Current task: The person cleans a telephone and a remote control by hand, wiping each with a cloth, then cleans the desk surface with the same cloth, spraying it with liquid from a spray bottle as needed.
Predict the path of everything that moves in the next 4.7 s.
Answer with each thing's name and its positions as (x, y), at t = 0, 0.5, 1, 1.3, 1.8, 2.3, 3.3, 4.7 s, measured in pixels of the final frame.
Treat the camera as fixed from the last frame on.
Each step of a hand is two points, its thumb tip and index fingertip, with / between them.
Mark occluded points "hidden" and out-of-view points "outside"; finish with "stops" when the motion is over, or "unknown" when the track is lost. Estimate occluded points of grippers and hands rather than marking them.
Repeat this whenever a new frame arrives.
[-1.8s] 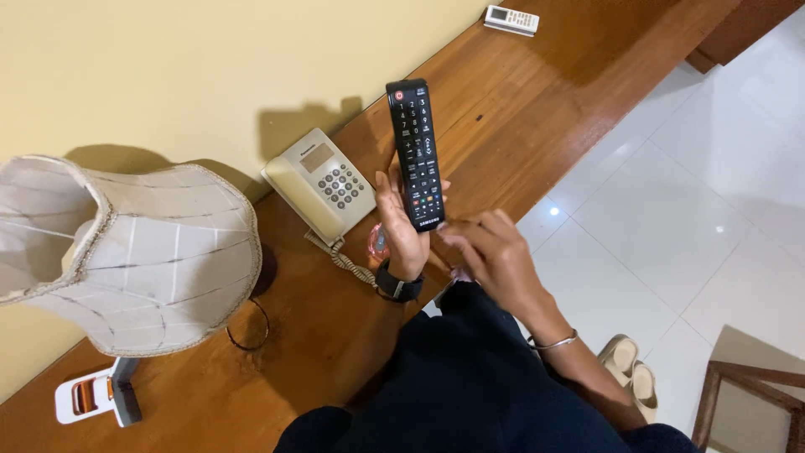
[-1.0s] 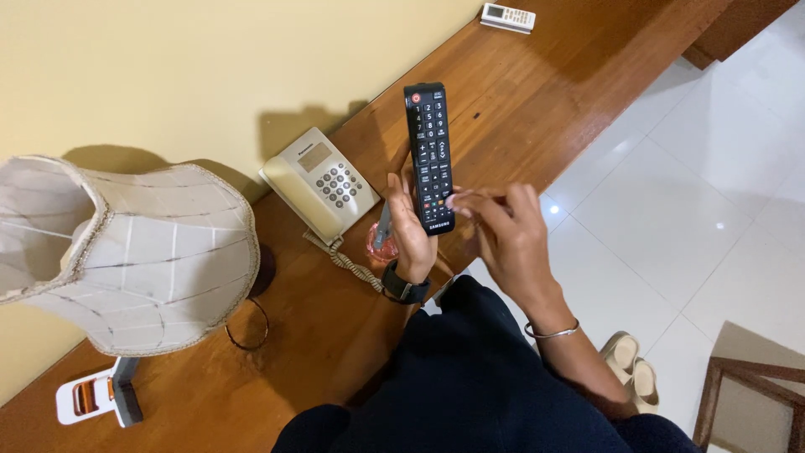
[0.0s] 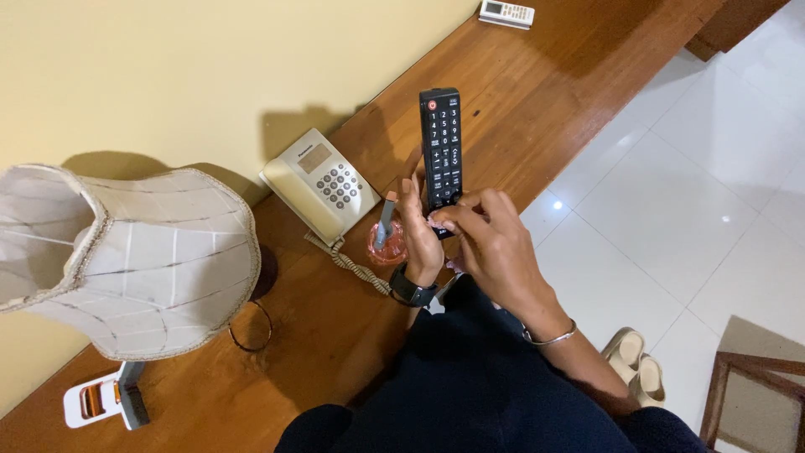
black TV remote: (441, 161) (438, 161) (441, 161) (438, 162) (443, 162) (435, 163) (445, 163) (457, 168)
pink cloth: (441, 224) (448, 219) (446, 223) (441, 222) (440, 221) (463, 207) (445, 216) (457, 209)
left hand: (401, 181)/(440, 165) (397, 181)/(427, 153) (400, 186)/(436, 170) (398, 185)/(431, 164) (402, 184)/(418, 148) (395, 183)/(435, 164) (404, 185)/(441, 171) (413, 185)/(433, 150)
right hand: (454, 228)/(443, 214) (448, 233)/(447, 213) (445, 226)/(440, 213) (442, 224)/(439, 213) (445, 223)/(439, 214) (473, 218)/(464, 203) (456, 220)/(445, 206) (462, 202)/(457, 196)

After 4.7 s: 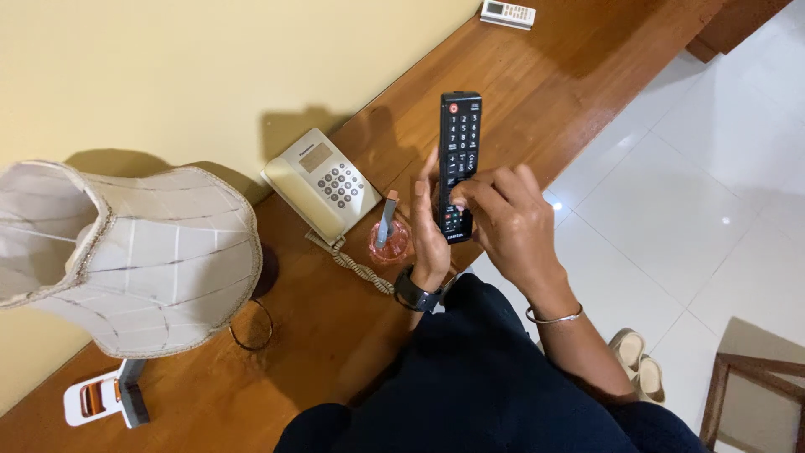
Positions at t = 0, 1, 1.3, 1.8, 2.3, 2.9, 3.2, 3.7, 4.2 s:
black TV remote: (459, 166) (456, 169) (463, 176) (448, 173) (475, 199) (485, 203) (483, 207) (462, 192) (451, 201)
pink cloth: (459, 206) (451, 197) (466, 172) (443, 182) (486, 140) (495, 131) (516, 202) (490, 192) (454, 171)
left hand: (415, 182)/(436, 148) (416, 187)/(435, 153) (421, 189)/(441, 154) (411, 191)/(430, 159) (436, 210)/(455, 178) (453, 218)/(464, 186) (468, 222)/(464, 190) (448, 200)/(446, 170) (435, 192)/(455, 195)
right hand: (464, 200)/(460, 194) (459, 192)/(454, 186) (469, 167)/(469, 165) (450, 187)/(449, 182) (485, 131)/(489, 127) (494, 124)/(503, 117) (508, 123)/(491, 133) (495, 163)/(488, 144) (461, 171)/(457, 154)

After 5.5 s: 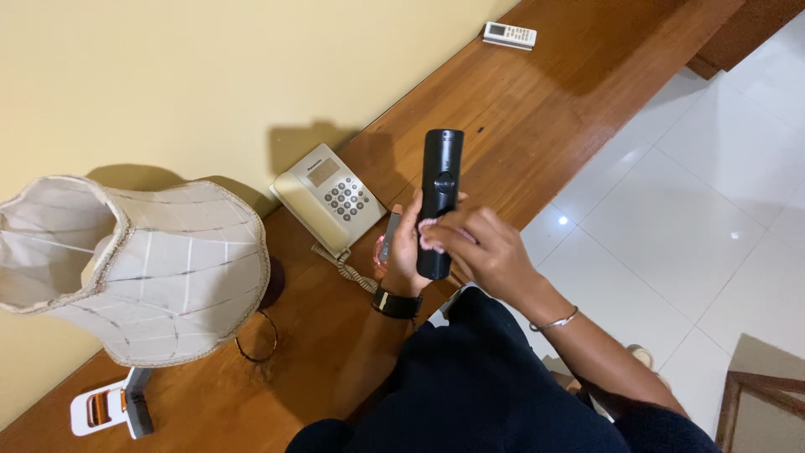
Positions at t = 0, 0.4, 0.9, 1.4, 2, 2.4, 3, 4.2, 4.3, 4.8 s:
black TV remote: (439, 203) (447, 211) (458, 216) (460, 220) (440, 215) (416, 185) (422, 193) (462, 187) (463, 189) (478, 208)
pink cloth: (430, 235) (451, 196) (457, 182) (496, 204) (445, 209) (447, 256) (461, 247) (447, 218) (449, 213) (476, 164)
left hand: (415, 194)/(454, 195) (419, 198)/(450, 199) (433, 200)/(458, 200) (436, 203)/(473, 216) (410, 187)/(449, 190) (383, 169)/(421, 183) (419, 169)/(419, 160) (433, 179)/(477, 179) (435, 185)/(469, 193) (460, 199)/(487, 217)
right hand: (432, 246)/(426, 232) (450, 202)/(450, 185) (452, 193)/(454, 180) (494, 151)/(485, 143) (450, 215)/(453, 194) (443, 248)/(443, 230) (438, 261)/(438, 258) (454, 219)/(450, 209) (455, 211)/(453, 201) (479, 162)/(484, 147)

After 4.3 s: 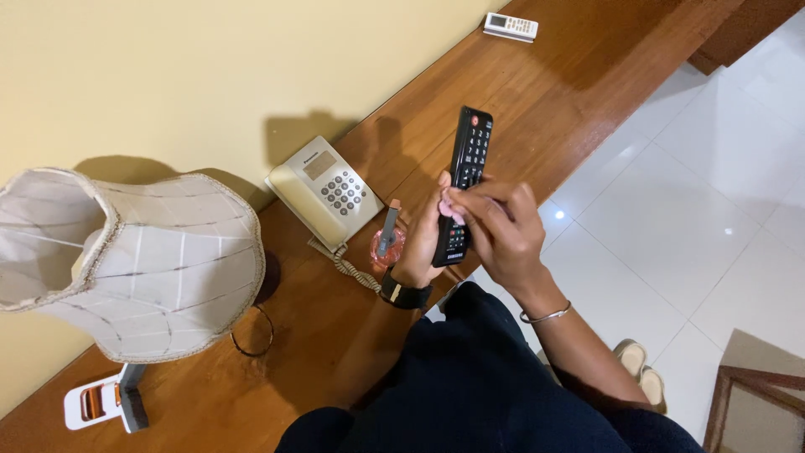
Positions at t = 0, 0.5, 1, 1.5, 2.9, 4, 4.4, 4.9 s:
black TV remote: (464, 184) (479, 203) (477, 203) (480, 207) (433, 188) (385, 180) (355, 166) (303, 164)
pink cloth: (450, 208) (478, 158) (502, 193) (497, 148) (480, 246) (524, 166) (445, 199) (415, 182)
left hand: (436, 179)/(470, 188) (461, 194)/(488, 212) (462, 200)/(481, 208) (461, 199)/(490, 216) (412, 180)/(431, 179) (391, 176)/(387, 168) (359, 161)/(361, 155) (292, 155)/(305, 153)
right hand: (456, 206)/(454, 195) (481, 157)/(487, 141) (509, 137)/(503, 132) (506, 138)/(509, 125) (467, 219)/(465, 209) (510, 185)/(504, 184) (434, 211)/(425, 195) (391, 196)/(380, 177)

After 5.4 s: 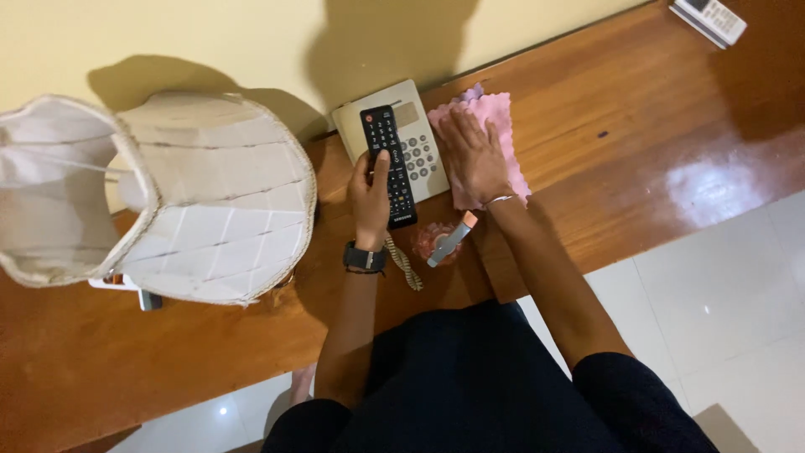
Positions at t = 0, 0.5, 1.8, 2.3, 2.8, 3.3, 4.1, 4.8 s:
black TV remote: (390, 166) (409, 135) (401, 109) (402, 109) (407, 112) (414, 111) (447, 107) (458, 117)
pink cloth: (482, 148) (490, 174) (465, 89) (499, 80) (476, 96) (481, 121) (513, 190) (525, 218)
left hand: (382, 154)/(390, 150) (402, 124)/(403, 120) (392, 88)/(396, 88) (395, 89)/(396, 89) (401, 91)/(401, 90) (410, 90)/(407, 97) (447, 90)/(431, 87) (460, 98)/(434, 73)
right hand: (448, 155)/(440, 121) (473, 173)/(460, 147) (423, 85)/(419, 60) (462, 68)/(462, 47) (443, 97)/(432, 67) (443, 127)/(431, 103) (484, 186)/(473, 165) (500, 216)/(489, 194)

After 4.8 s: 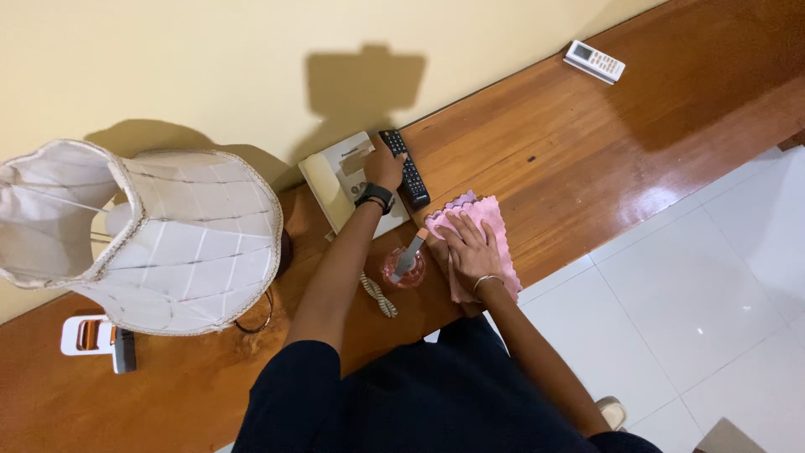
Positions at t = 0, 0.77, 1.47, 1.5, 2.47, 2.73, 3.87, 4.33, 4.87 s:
pink cloth: (474, 244) (475, 246) (473, 247) (473, 247) (468, 261) (469, 276) (496, 275) (479, 271) (493, 256)
pink spray bottle with grey trigger: (404, 264) (404, 264) (404, 264) (404, 264) (403, 268) (410, 271) (414, 283) (415, 284) (426, 277)
left hand: (404, 154)/(379, 138) (402, 160)/(387, 136) (413, 220)/(429, 193) (412, 219)/(427, 194) (410, 300)/(418, 245) (432, 281)/(431, 244) (431, 274)/(433, 272) (427, 274)/(427, 273) (436, 271)/(439, 253)
right hand: (453, 246)/(440, 228) (451, 248)/(439, 229) (451, 247)/(440, 230) (451, 247)/(440, 230) (436, 261)/(438, 232) (438, 284)/(433, 257) (467, 285)/(470, 253) (451, 275)/(442, 251) (466, 252)/(466, 226)

